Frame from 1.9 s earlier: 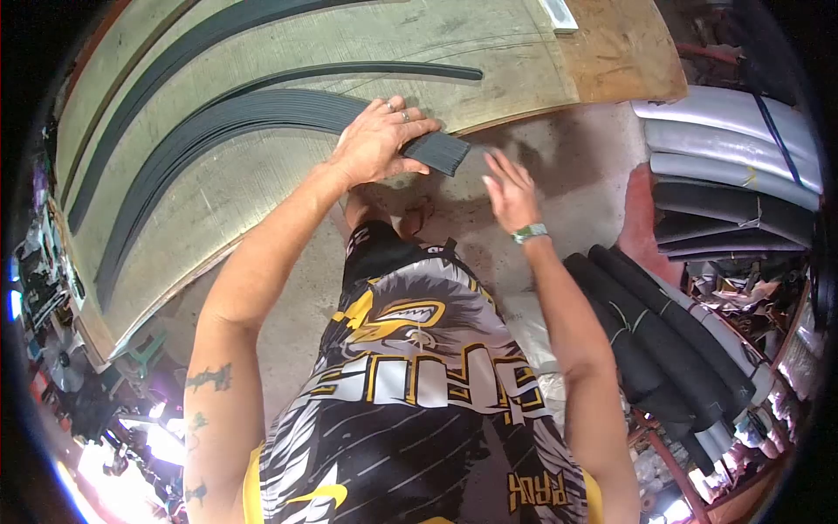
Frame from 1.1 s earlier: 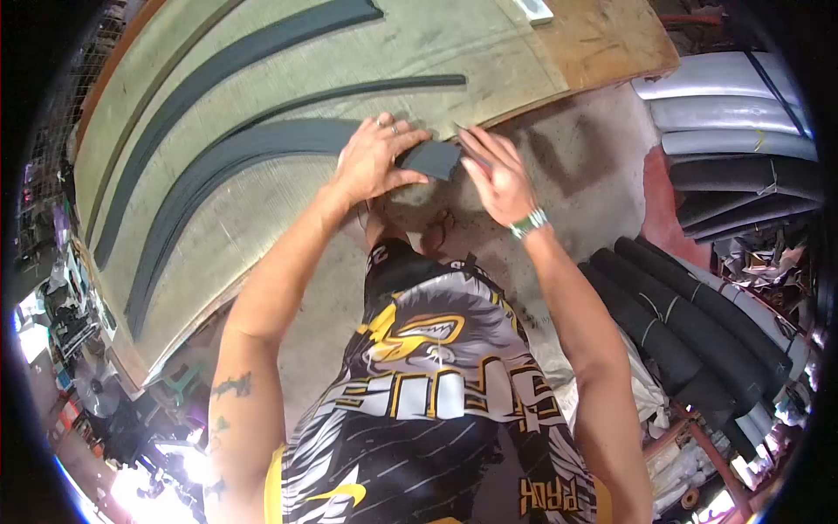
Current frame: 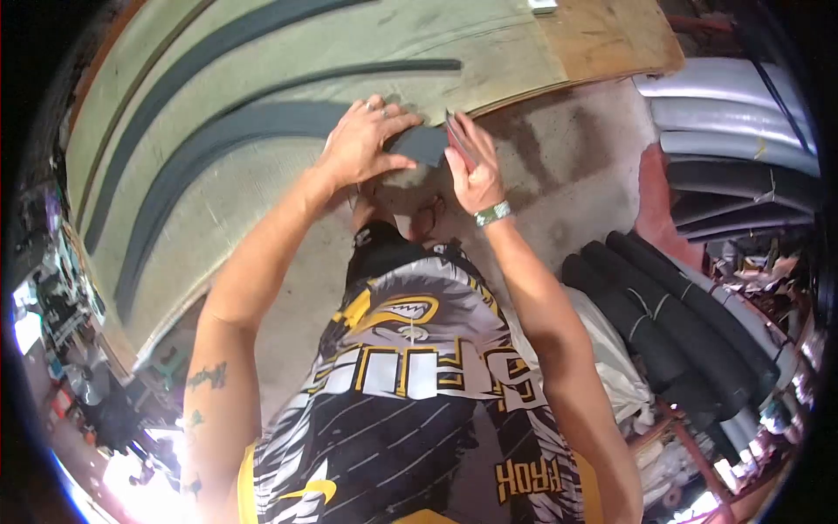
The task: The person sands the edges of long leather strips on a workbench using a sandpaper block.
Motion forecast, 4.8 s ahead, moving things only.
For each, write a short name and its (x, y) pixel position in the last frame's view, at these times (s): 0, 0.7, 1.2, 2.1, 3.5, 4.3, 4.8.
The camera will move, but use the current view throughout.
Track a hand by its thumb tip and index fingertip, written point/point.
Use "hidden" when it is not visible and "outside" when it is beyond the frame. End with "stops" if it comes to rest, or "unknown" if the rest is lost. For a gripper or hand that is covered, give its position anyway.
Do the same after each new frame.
red sandpaper block: (460, 141) (450, 167) (516, 206) (469, 151) (447, 125) (486, 157) (450, 128)
thick bundle of dark gray leather strips: (249, 121) (267, 115) (253, 118) (224, 130) (217, 136) (216, 140) (239, 128)
left hand: (411, 166)/(419, 116) (412, 167)/(417, 119) (421, 112)/(403, 114) (413, 163)/(416, 113) stops
right hand: (449, 150)/(451, 120) (445, 174)/(445, 156) (522, 196)/(506, 205) (476, 134)/(458, 135) (438, 150)/(430, 118) (472, 163)/(464, 138) (442, 150)/(430, 119)

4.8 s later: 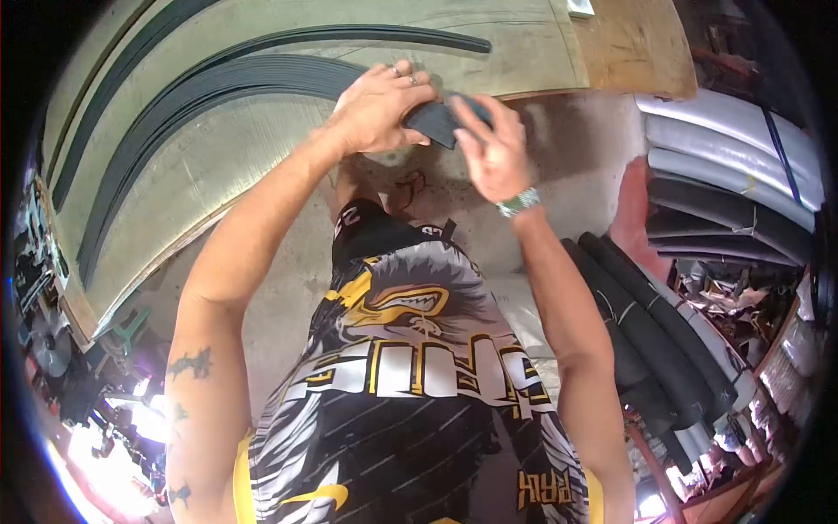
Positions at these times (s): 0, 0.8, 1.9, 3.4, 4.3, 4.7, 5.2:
red sandpaper block: (474, 113) (498, 145) (491, 125) (475, 139) (479, 123) (492, 141) (476, 115)
thick bundle of dark gray leather strips: (236, 76) (222, 78) (205, 89) (234, 80) (214, 85) (211, 85) (207, 88)
right hand: (461, 134)/(455, 100) (487, 162)/(484, 132) (487, 147)/(480, 112) (466, 153)/(471, 126) (466, 138)/(468, 106) (480, 156)/(480, 130) (465, 136)/(461, 103)

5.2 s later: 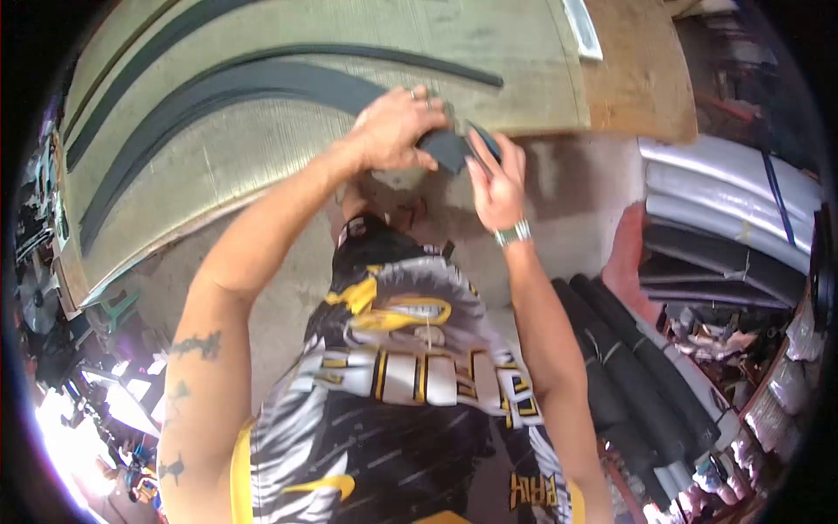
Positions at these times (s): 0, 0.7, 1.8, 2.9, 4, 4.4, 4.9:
red sandpaper block: (482, 144) (472, 144) (479, 171) (501, 206) (491, 177) (488, 152) (493, 178)
thick bundle of dark gray leather strips: (242, 81) (243, 80) (284, 72) (266, 74) (264, 73) (246, 80) (243, 79)
right hand: (470, 162)/(470, 132) (468, 167)/(468, 134) (471, 177)/(476, 153) (497, 200)/(493, 197) (486, 161)/(488, 150) (474, 157)/(486, 129) (483, 186)/(490, 164)

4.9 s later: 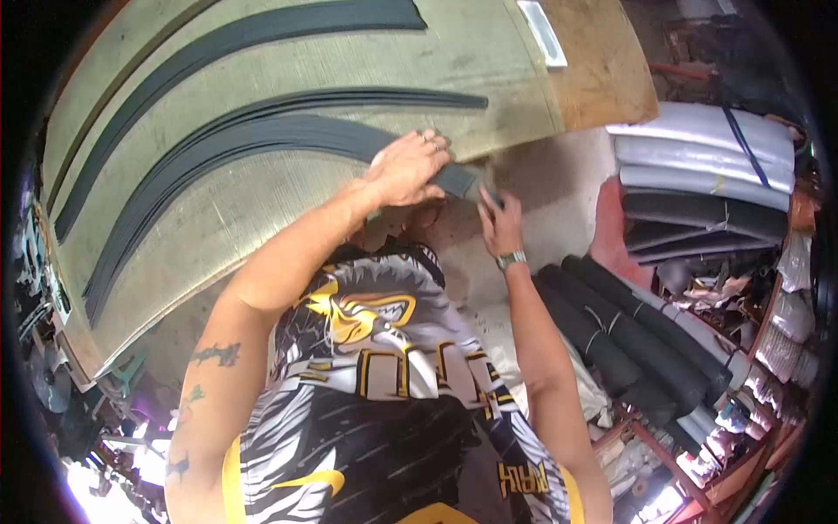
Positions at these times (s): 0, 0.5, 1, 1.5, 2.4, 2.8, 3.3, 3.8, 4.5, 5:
red sandpaper block: (490, 194) (500, 180) (492, 198) (485, 169) (495, 175) (471, 172) (496, 195) (477, 177) (486, 188) (494, 184)
thick bundle of dark gray leather strips: (249, 134) (263, 132) (251, 135) (256, 134) (257, 133) (255, 133) (262, 131) (276, 127) (283, 131) (290, 133)
right hand: (482, 202)/(485, 181) (491, 191)/(498, 167) (487, 207)/(487, 186) (481, 192)/(484, 166) (488, 185)/(490, 162) (468, 185)/(468, 163) (490, 204)/(491, 183) (475, 190)/(477, 169) (483, 200)/(482, 181) (489, 191)/(490, 166)

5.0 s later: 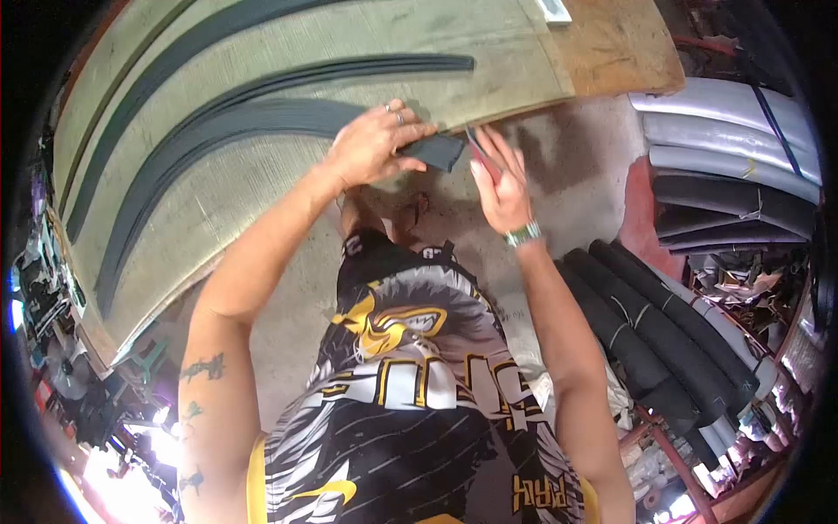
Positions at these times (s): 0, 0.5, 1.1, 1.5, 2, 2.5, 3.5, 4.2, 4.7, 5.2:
red sandpaper block: (482, 155) (485, 174) (476, 155) (485, 168) (475, 139) (492, 174) (494, 182) (478, 169) (524, 232) (508, 261)
thick bundle of dark gray leather strips: (246, 119) (243, 120) (237, 121) (231, 121) (229, 124) (224, 122) (219, 122) (260, 110) (258, 108) (243, 106)
left hand: (418, 165)/(432, 120) (420, 169)/(435, 120) (421, 166)/(436, 121) (420, 170)/(437, 123) (420, 173)/(438, 129) (420, 168)/(437, 125) (420, 167)/(437, 125) (421, 169)/(436, 127) (432, 134)/(420, 124) (452, 91)/(446, 55)
right hand: (476, 163)/(477, 134) (479, 185)/(479, 161) (470, 164)/(467, 140) (484, 183)/(481, 164) (470, 148)/(465, 121) (484, 175)/(481, 158) (485, 182)/(479, 166) (472, 173)/(468, 158) (518, 227)/(517, 233) (508, 249)/(506, 252)

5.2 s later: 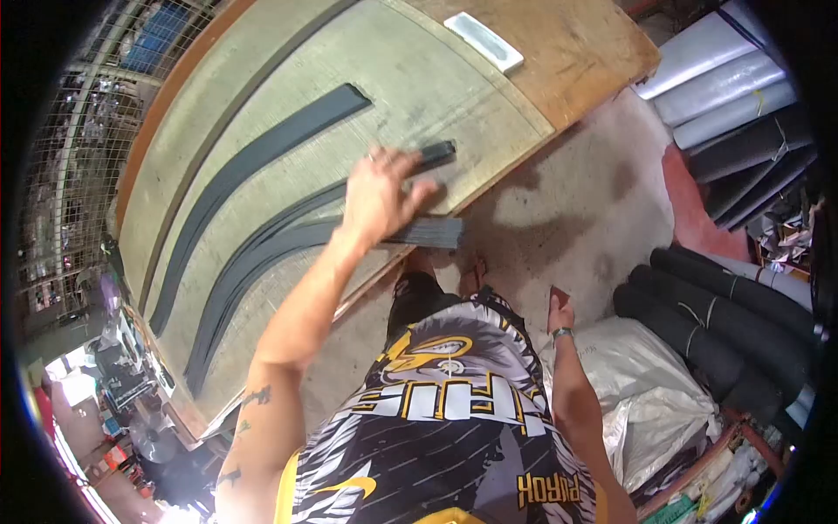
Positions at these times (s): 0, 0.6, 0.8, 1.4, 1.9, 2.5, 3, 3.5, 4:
red sandpaper block: (557, 304) (479, 233) (490, 217) (514, 247) (473, 219) (499, 220) (485, 234) (481, 224) (491, 237)
thick bundle of dark gray leather strips: (281, 241) (284, 243) (271, 253) (267, 255) (278, 249) (274, 251) (282, 247) (292, 240) (290, 242)
left hand: (430, 186)/(417, 156) (442, 243)/(432, 209) (441, 243)/(431, 209) (438, 251)/(435, 216) stops
right hand: (553, 293)/(554, 295) (482, 218)/(471, 219) (482, 214)/(477, 214) (502, 252)/(500, 234) (464, 226)/(463, 206) (496, 239)/(493, 219) (481, 247)/(478, 229) (476, 234)/(471, 213) (486, 245)/(484, 227)

